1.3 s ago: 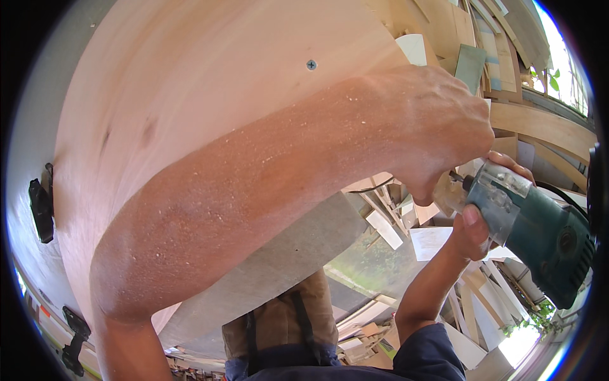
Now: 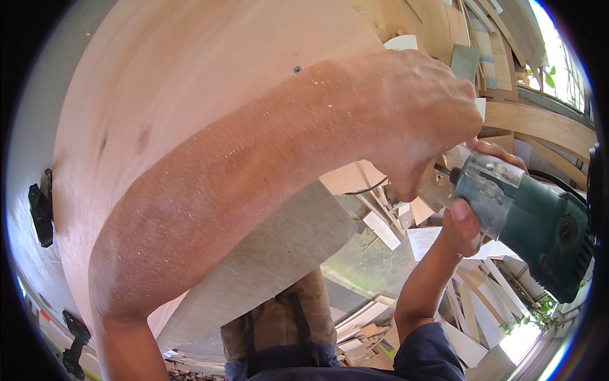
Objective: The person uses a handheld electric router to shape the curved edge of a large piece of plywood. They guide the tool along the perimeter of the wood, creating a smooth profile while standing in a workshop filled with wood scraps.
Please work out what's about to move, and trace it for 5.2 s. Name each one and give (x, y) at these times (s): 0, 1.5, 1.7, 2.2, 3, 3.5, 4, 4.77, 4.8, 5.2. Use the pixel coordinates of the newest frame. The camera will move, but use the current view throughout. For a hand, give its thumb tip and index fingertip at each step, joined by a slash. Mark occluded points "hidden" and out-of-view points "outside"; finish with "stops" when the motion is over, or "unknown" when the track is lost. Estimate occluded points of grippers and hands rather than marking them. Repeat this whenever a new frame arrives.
teal handheld electric router: (523, 217) (538, 226) (543, 225) (556, 241) (450, 273) (435, 278) (462, 261) (506, 143) (506, 139) (494, 95)
long plywood panel with curved cutout: (171, 114) (171, 114) (171, 114) (171, 114) (168, 100) (163, 83) (194, 64) (177, 109) stops
left hand: (403, 164)/(423, 129) (373, 172)/(420, 119) (368, 178)/(416, 110) (369, 208)/(443, 101) (333, 115)/(361, 81) (365, 106)/(379, 86) (407, 79)/(428, 49) (374, 97)/(425, 42) (375, 98)/(422, 43) (382, 92)/(411, 49)
right hand: (446, 194)/(505, 140) (437, 209)/(510, 125) (427, 210)/(521, 121) (425, 216)/(539, 114) (414, 245)/(453, 237) (415, 252)/(432, 245) (434, 231)/(460, 223) (436, 119)/(481, 96) (436, 116)/(479, 92) (431, 92)/(464, 61)

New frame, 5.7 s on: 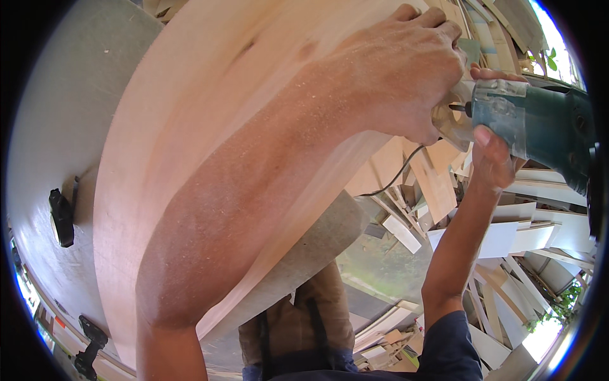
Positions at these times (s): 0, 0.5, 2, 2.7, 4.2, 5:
teal handheld electric router: (528, 124) (529, 123) (529, 130) (530, 131) (524, 136) (524, 137)
left hand: (431, 106)/(429, 86) (423, 114)/(446, 74) (414, 114)/(436, 75) (413, 114)/(438, 72) (411, 121)/(445, 73) (408, 125)/(445, 66)
right hand: (479, 127)/(515, 74) (478, 126)/(509, 72) (471, 134)/(504, 75) (473, 133)/(507, 75) (462, 141)/(506, 76) (457, 143)/(507, 77)

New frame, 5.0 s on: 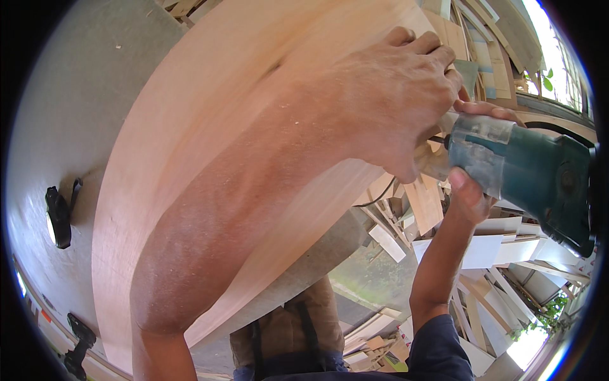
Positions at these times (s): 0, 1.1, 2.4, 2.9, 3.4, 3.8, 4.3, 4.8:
teal handheld electric router: (514, 166) (515, 241) (451, 297) (453, 309) (461, 299) (499, 250) outside outside
long plywood panel with curved cutout: (181, 160) (181, 160) (181, 160) (167, 156) (156, 193) stops
left hand: (406, 148)/(446, 94) (377, 180)/(405, 111) (358, 137)/(398, 110) (320, 177)/(359, 142) outside/(487, 366) outside outside outside
right hand: (450, 168)/(504, 108) (441, 227)/(516, 172) (428, 275)/(454, 269) (432, 289)/(456, 285) (428, 302)/(459, 276) (441, 281)/(459, 234) outside outside

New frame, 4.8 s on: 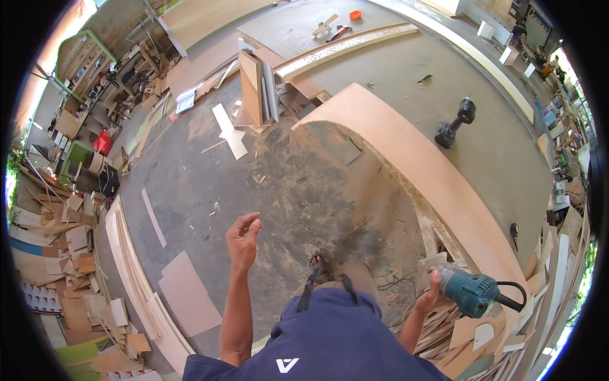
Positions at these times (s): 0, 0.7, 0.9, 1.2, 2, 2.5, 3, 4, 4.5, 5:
teal handheld electric router: (463, 288) (432, 205) (427, 186) (410, 191) (370, 166) (385, 147) (380, 133) (378, 129) (375, 127) (372, 124)
long plywood panel with curved cutout: (433, 181) (411, 151) (414, 150) (416, 148) (407, 126) (389, 120) (384, 111) stops
left hand: (259, 222)/(259, 217) (293, 139)/(292, 133) (296, 139)/(298, 133) (299, 138)/(299, 135) (304, 130)/(305, 128) (316, 117)/(317, 118) (352, 137)/(374, 125) (353, 138)/(370, 129) stops
right hand: (436, 273)/(462, 272) (403, 187)/(433, 193) (396, 169)/(427, 176) (386, 170)/(413, 182) (356, 151)/(381, 162) (364, 141)/(392, 141) (361, 133)/(389, 131) (362, 131)/(390, 128) (360, 128)/(388, 126) (357, 126)/(385, 124)

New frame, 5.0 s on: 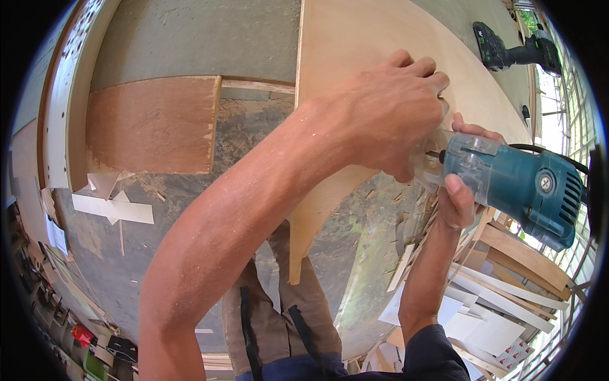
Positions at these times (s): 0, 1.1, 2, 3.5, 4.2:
teal handheld electric router: (502, 179) (500, 182) (495, 184) (495, 190) (494, 193)
left hand: (396, 161)/(424, 113) (388, 158)/(407, 119) (381, 157)/(401, 122) (377, 160)/(397, 127) (374, 162)/(393, 127)
right hand: (451, 173)/(491, 128) (441, 176)/(486, 125) (433, 177)/(483, 124) (431, 186)/(483, 127) (426, 186)/(482, 129)

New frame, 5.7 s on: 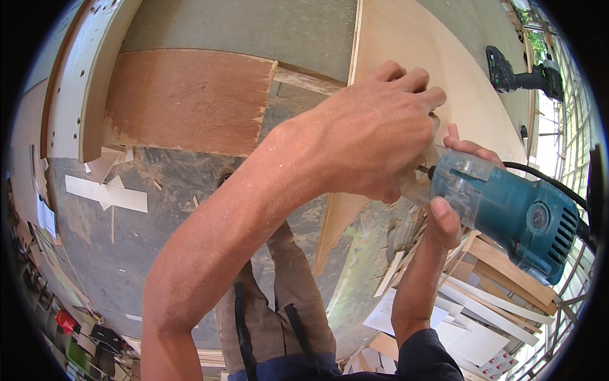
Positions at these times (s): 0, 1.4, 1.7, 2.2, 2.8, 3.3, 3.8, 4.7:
teal handheld electric router: (493, 204) (489, 209) (488, 210) (491, 209) (498, 203) (488, 216) (484, 222) (481, 229)
left hand: (385, 173)/(403, 142) (377, 174)/(395, 143) (376, 171)/(396, 143) (381, 173)/(399, 143) (394, 170)/(411, 147) (378, 176)/(396, 153) (371, 182)/(386, 159) (367, 186)/(379, 170)
right hand: (432, 198)/(489, 149) (423, 208)/(485, 151) (421, 207)/(483, 150) (426, 209)/(486, 150) (438, 204)/(492, 147) (425, 213)/(485, 155) (417, 221)/(481, 158) (406, 237)/(477, 163)

